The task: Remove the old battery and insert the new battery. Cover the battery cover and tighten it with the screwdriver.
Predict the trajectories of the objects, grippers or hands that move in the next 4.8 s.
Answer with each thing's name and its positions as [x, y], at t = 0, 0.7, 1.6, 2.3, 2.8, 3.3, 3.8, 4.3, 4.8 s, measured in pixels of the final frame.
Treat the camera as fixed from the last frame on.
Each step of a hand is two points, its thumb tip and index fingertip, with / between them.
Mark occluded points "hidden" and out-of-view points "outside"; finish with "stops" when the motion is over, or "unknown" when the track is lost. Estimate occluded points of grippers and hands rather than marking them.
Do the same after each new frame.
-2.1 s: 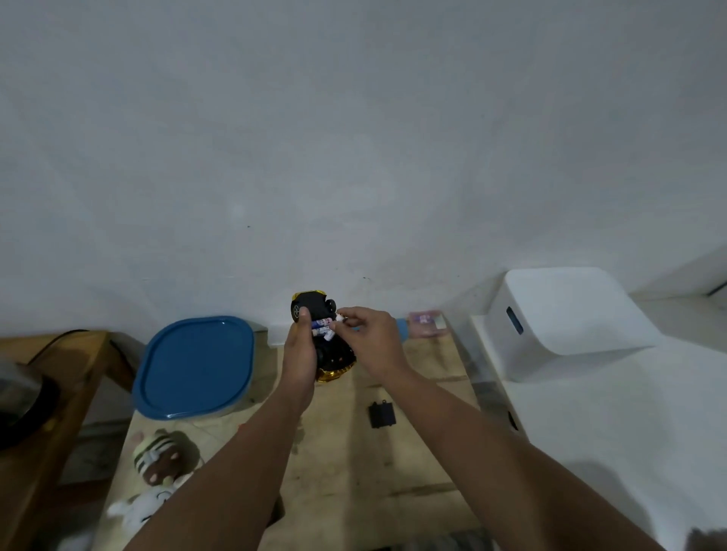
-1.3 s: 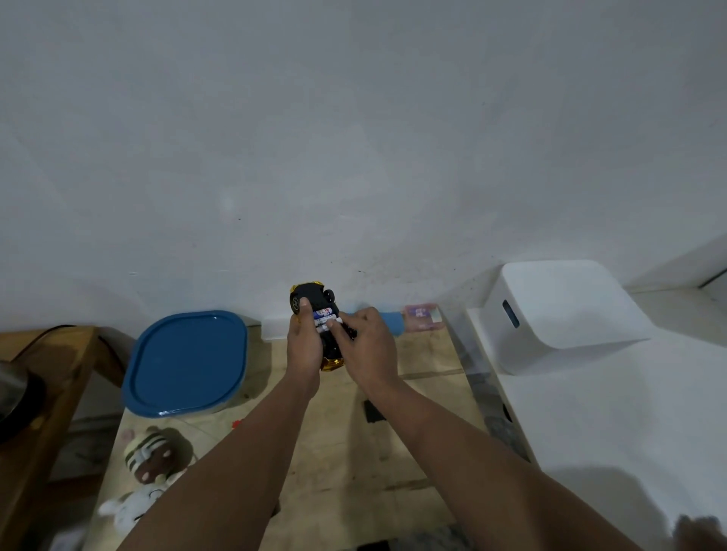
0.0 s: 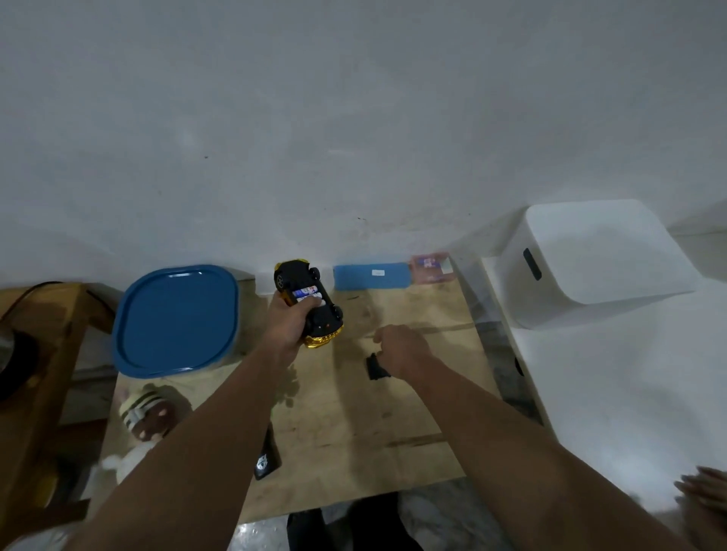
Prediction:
gold toy car: [308, 302] [317, 333] [314, 341] [320, 322] [318, 322] [323, 315] [323, 307] stops
white and blue battery: [311, 302] [319, 338] [317, 346] [322, 329] hidden hidden hidden hidden hidden
black battery cover: [377, 366] [377, 366] [378, 376] [316, 316] [309, 322] [313, 317] [315, 308] stops
left hand: [321, 303]/[307, 285] [301, 307]/[331, 310] [299, 315]/[325, 320] [306, 290]/[337, 298] [303, 287]/[335, 296] [306, 281]/[339, 291] [305, 275]/[337, 283] stops
right hand: [384, 355]/[379, 343] [379, 382]/[374, 366] [393, 363]/[381, 363] [335, 291]/[331, 285] [330, 298]/[325, 291] [334, 293]/[329, 284] [336, 285]/[332, 278] stops

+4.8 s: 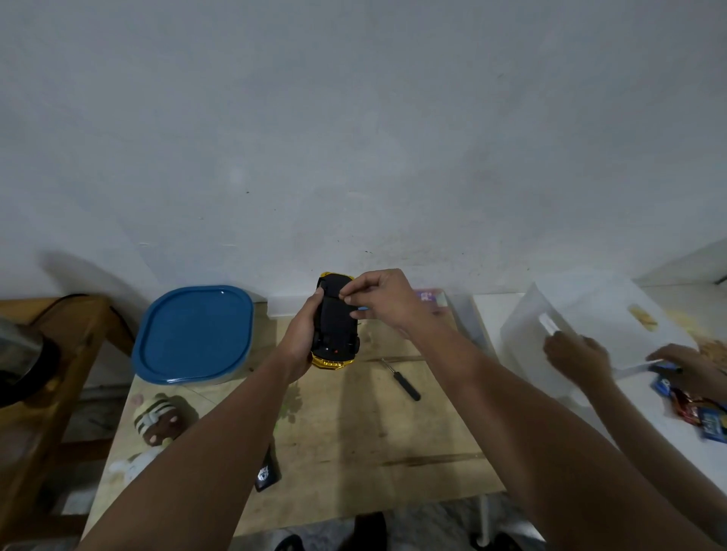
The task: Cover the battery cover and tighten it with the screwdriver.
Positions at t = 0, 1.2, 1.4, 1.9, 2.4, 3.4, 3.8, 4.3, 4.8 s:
gold toy car: [335, 322] [339, 339] [335, 343] [327, 356] [324, 326] [321, 316] [322, 321] [323, 331] [328, 337]
black battery cover: [336, 315] [340, 339] [336, 342] [328, 355] [327, 326] [324, 316] [328, 322] [328, 332] [334, 338]
black-handled screwdriver: [402, 381] hidden hidden [395, 378] [373, 312] [354, 313] [355, 316] [357, 325] [365, 327]
left hand: [323, 291]/[348, 300] [339, 325]/[351, 323] [332, 327]/[329, 323] [323, 343]/[320, 338] [321, 309]/[316, 305] [316, 305]/[313, 297] [319, 309]/[315, 300] [322, 319]/[320, 307] [328, 325]/[324, 313]
right hand: [349, 302]/[345, 296] [352, 337]/[343, 320] [385, 326]/[376, 322] [404, 390]/[404, 379] [377, 318]/[368, 317] [352, 312]/[349, 314] [352, 317]/[351, 313] [354, 323]/[365, 334] [359, 325]/[367, 331]

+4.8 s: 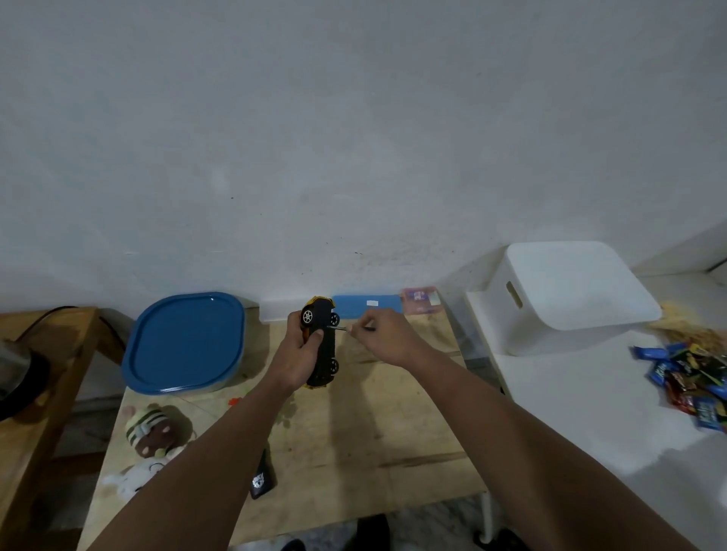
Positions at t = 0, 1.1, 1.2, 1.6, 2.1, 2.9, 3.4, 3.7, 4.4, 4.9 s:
left hand: [318, 329]/[314, 317] [309, 333]/[306, 321] [309, 333]/[306, 322] [310, 331]/[307, 321] [314, 331]/[311, 320] [315, 335]/[312, 325] [315, 338]/[312, 327] [315, 336]/[312, 326] [319, 339]/[316, 329] [334, 348]/[325, 321]
right hand: [350, 328]/[358, 333] [341, 333]/[356, 339] [341, 327]/[355, 344] [338, 334]/[352, 332] [344, 323]/[361, 341] [342, 342]/[355, 338] [341, 338]/[352, 330] [344, 341]/[355, 326] [344, 337]/[356, 338] [358, 331]/[369, 347]

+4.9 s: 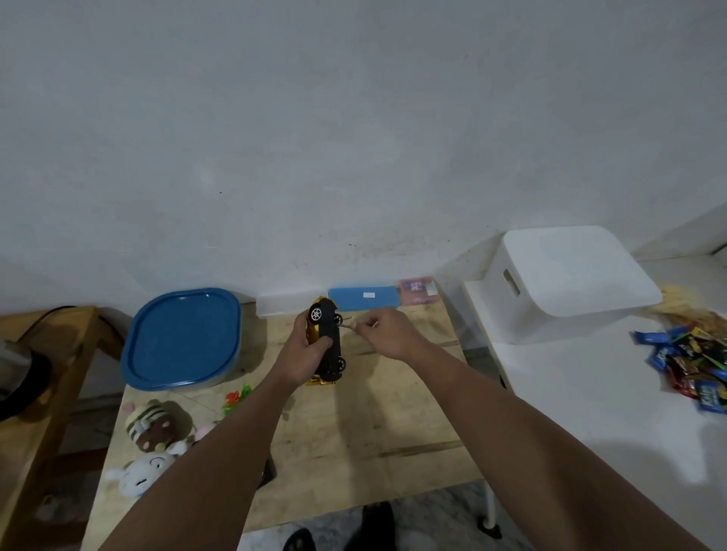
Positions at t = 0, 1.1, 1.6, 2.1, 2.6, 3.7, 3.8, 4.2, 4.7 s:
gold toy car: [325, 340] [355, 367] [359, 389] stops
black-handled screwdriver: [360, 327] [397, 339] [341, 294] [293, 306] [290, 310] [291, 290] [291, 290] [296, 308] [292, 302]
left hand: [327, 340]/[318, 313] [377, 372]/[345, 351] [294, 323]/[279, 309] [284, 321]/[259, 305] [276, 312]/[262, 305] [271, 309]/[256, 305] [272, 309]/[259, 304] [272, 312]/[258, 299] [265, 316]/[260, 306]
right hand: [351, 322]/[363, 338] [390, 338]/[395, 348] [340, 297]/[342, 297] [291, 312]/[297, 301] [294, 317]/[290, 299] [296, 293]/[294, 285] [297, 297]/[298, 290] [302, 310]/[299, 305] [308, 306]/[294, 297]

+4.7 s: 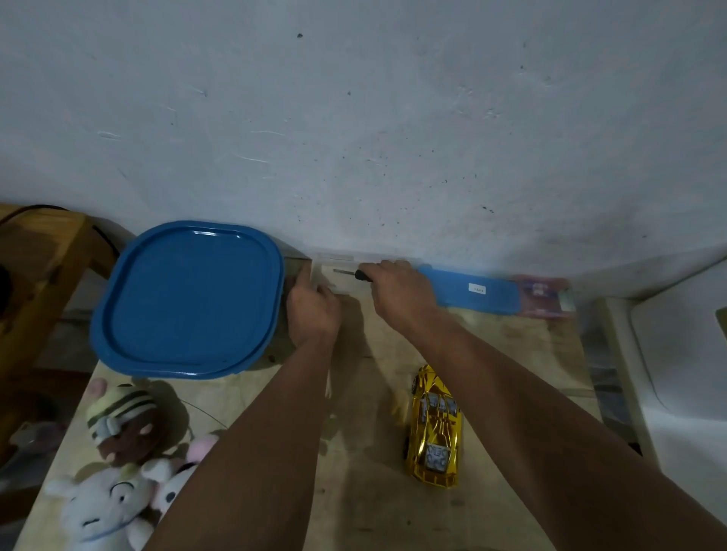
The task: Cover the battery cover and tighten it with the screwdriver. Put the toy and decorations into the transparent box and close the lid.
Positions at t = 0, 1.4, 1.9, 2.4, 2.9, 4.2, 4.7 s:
blue plastic lid: [189, 299] [189, 299] [189, 299] [196, 294] [193, 292] [298, 235] [354, 335]
transparent square box: hidden hidden hidden [172, 337] [168, 332] [178, 308] [181, 307]
left hand: [317, 285]/[311, 268] [327, 288]/[322, 282] [120, 314]/[112, 279] [145, 370]/[99, 293] [153, 380]/[92, 300] [148, 366]/[113, 315] [153, 365]/[106, 314]
right hand: [382, 285]/[363, 267] [385, 308]/[372, 288] [265, 314]/[253, 295] [242, 370]/[209, 337] [228, 372]/[212, 342] [371, 250]/[374, 223] [416, 358]/[410, 337]

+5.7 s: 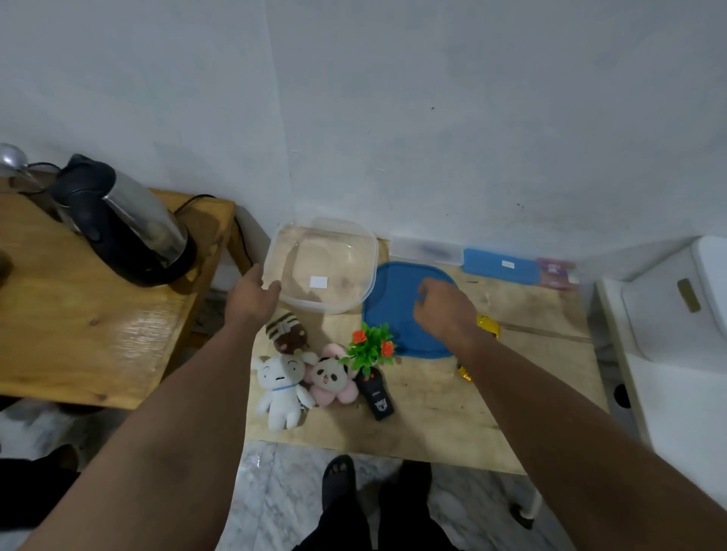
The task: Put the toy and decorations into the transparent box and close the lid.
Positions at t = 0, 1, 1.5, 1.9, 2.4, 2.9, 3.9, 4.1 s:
white plush dog: [283, 389] [287, 388] [281, 397] [258, 367] [306, 258] [310, 279] stops
brown striped plush toy: [286, 333] [288, 335] [290, 354] [257, 319] [284, 214] [306, 232] stops
pink flower plush toy: [332, 376] [315, 377] [316, 383] [318, 359] [340, 247] [342, 265] stops
small artificial flower plant: [371, 348] [371, 348] [371, 348] [371, 348] [371, 348] [371, 348] [377, 343] [381, 302]
left hand: [277, 282]/[261, 268] [313, 388]/[296, 331] [307, 397]/[287, 343] [271, 366]/[247, 309] [308, 242]/[265, 212] [321, 251]/[302, 237] [281, 282]/[268, 258] [281, 283]/[272, 268]
right hand: [424, 300]/[424, 296] [322, 383]/[316, 353] [326, 398]/[321, 359] [308, 374]/[321, 343] [330, 259]/[349, 239] [366, 263]/[360, 256] [372, 362]/[376, 340] [373, 319]/[374, 299]

